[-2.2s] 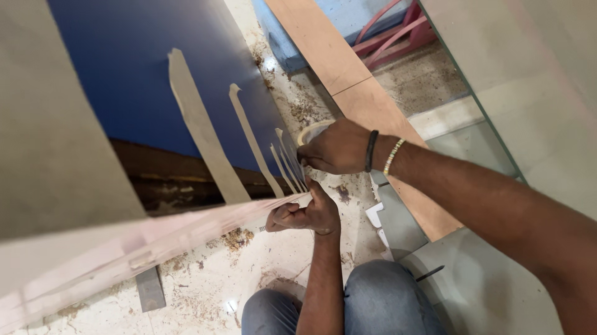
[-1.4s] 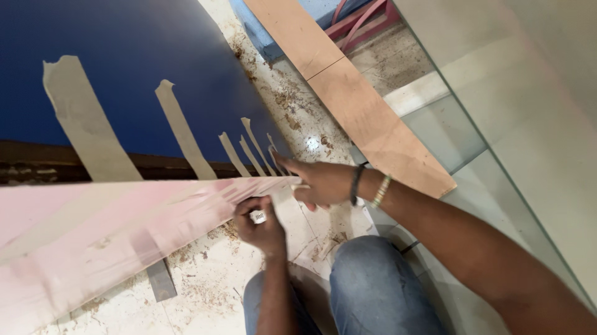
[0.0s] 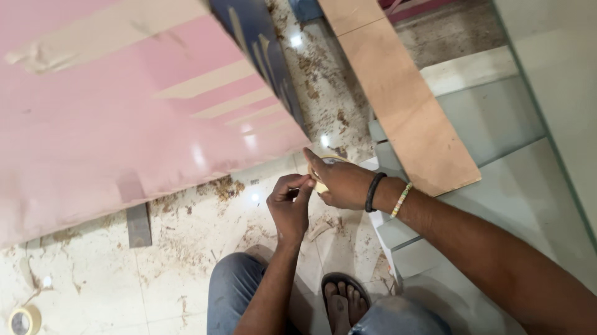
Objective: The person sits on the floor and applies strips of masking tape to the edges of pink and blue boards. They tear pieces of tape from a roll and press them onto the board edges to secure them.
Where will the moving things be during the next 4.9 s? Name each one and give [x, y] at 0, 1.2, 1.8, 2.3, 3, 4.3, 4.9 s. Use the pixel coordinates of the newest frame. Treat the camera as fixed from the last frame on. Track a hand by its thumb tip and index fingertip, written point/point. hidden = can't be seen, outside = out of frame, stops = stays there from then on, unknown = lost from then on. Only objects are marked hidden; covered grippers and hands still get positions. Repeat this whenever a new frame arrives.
roll of masking tape: [326, 174] [350, 109] [318, 90] [324, 91] [315, 93] [301, 158] [304, 197]
left hand: [316, 181]/[309, 171] [264, 160]/[264, 165] [281, 151]/[280, 161] [299, 128]/[290, 147] [296, 121]/[286, 140] [231, 173]/[244, 160] [285, 215]/[283, 206]
right hand: [321, 198]/[306, 143] [330, 137]/[320, 116] [306, 119]/[299, 115] [316, 119]/[302, 113] [313, 98]/[313, 83] [307, 177]/[308, 133] [290, 221]/[287, 182]

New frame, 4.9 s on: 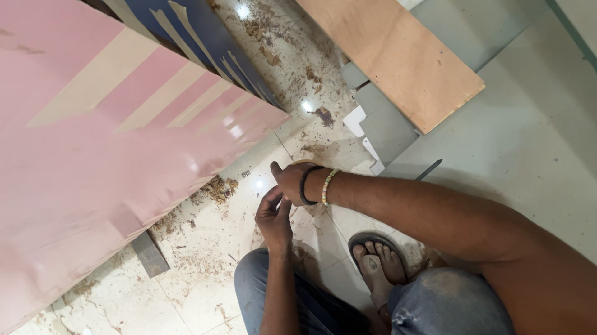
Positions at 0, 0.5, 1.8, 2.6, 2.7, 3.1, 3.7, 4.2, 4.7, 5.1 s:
roll of masking tape: [300, 171] [286, 165] [327, 83] [305, 74] [303, 74] [308, 80] [335, 83] [324, 78] [312, 71] [300, 64]
left hand: [287, 196]/[283, 187] [250, 180]/[254, 182] [278, 138]/[289, 125] [282, 132]/[293, 122] [277, 132]/[289, 121] [273, 142]/[289, 111] [264, 125]/[278, 78] [270, 124]/[300, 76] [248, 142]/[295, 109] [229, 154]/[279, 123]
right hand: [294, 200]/[278, 162] [281, 176]/[275, 155] [302, 114]/[304, 107] [288, 99]/[290, 103] [287, 100]/[290, 103] [304, 104]/[306, 96] [306, 106]/[305, 94] [309, 67]/[307, 45] [277, 53]/[273, 37] [280, 35]/[273, 35]

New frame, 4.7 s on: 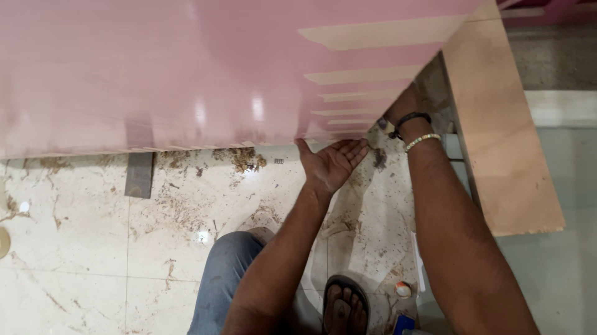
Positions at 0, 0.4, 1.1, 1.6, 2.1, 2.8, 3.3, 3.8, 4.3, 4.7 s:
roll of masking tape: [388, 119] [386, 109] [357, 123] outside hidden hidden hidden hidden hidden hidden
left hand: [296, 141]/[351, 140] [276, 142]/[330, 142] [247, 164]/[243, 147] outside unknown
right hand: [369, 86]/[375, 71] [388, 75]/[381, 71] [359, 132]/[345, 100] [379, 100]/[373, 35] unknown

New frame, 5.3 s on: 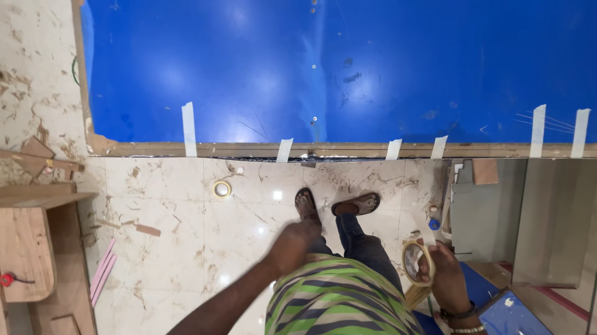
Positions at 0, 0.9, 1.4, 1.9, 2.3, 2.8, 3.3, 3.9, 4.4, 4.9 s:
roll of masking tape: [418, 262] [396, 256] [447, 212] [367, 192] [317, 180] [334, 242] [256, 199] [216, 183] [173, 197] [113, 157]
left hand: [327, 258]/[321, 240] [358, 164]/[365, 119] [317, 163]/[336, 122] [299, 175]/[317, 137] [292, 187]/[310, 150] [320, 239]/[320, 233] [254, 214]/[249, 203] [207, 196]/[207, 187] [160, 209]/[159, 203] [90, 172]/[99, 162]
right hand: [434, 250]/[419, 249] [406, 240]/[391, 236] [473, 195]/[471, 196] [367, 135]/[380, 139] [327, 172]/[336, 164] [379, 242]/[385, 222] [483, 173]/[478, 170] [402, 163]/[400, 151] [381, 191]/[390, 179] [315, 173]/[330, 159]

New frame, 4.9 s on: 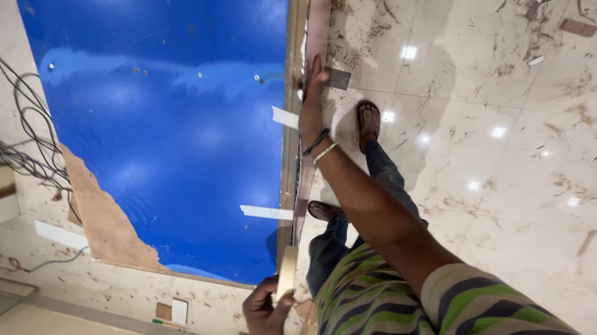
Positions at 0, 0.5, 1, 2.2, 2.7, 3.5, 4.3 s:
roll of masking tape: [286, 274] [261, 305] [259, 319] [467, 285] [538, 266] [409, 248] [242, 259]
left hand: [295, 295]/[289, 285] [262, 322]/[259, 317] [254, 317]/[254, 314] [463, 300]/[447, 274] [507, 279]/[487, 269] [364, 253]/[363, 246] [285, 216]/[285, 213]
right hand: [328, 77]/[321, 54] [311, 155]/[292, 132] [347, 175]/[337, 155] [476, 289]/[461, 264] [531, 274]/[511, 253] [396, 269]/[394, 257] [262, 261]/[259, 248]

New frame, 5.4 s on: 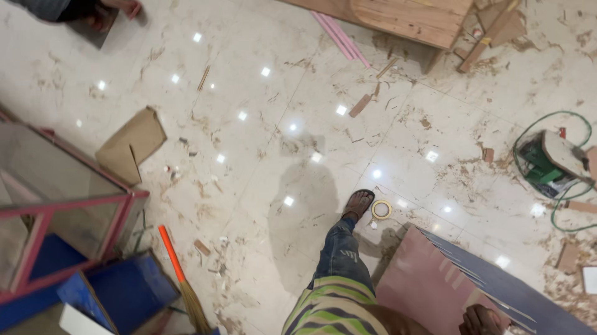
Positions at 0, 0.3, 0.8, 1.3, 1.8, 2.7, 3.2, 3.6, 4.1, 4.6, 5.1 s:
left hand: [497, 266]/[480, 257] [545, 334]/[503, 303] outside/[491, 300] outside outside outside outside outside outside outside outside
right hand: [459, 293]/[462, 284] outside/[526, 315] outside outside outside outside outside outside outside outside outside

